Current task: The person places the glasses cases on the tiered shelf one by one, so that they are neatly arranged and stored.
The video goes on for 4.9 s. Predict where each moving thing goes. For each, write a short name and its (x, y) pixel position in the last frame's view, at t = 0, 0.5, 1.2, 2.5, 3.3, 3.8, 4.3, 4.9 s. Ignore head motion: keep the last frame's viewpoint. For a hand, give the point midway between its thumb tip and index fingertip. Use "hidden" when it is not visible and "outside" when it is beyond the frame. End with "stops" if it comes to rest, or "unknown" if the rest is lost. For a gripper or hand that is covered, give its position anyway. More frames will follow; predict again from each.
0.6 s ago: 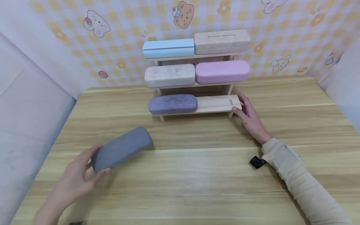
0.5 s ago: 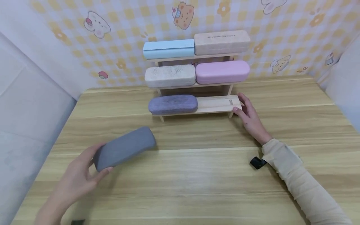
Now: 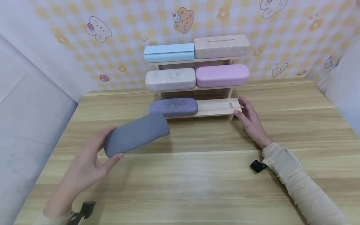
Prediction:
dark gray glasses case: (137, 134) (164, 114) (213, 107) (218, 104) (222, 104) (224, 104) (223, 106) (224, 103)
left hand: (117, 142) (142, 121) (196, 106) (204, 101) unknown
right hand: (237, 103) (243, 99) (244, 99) (279, 91) (277, 92) (277, 92) (278, 92) (274, 94)

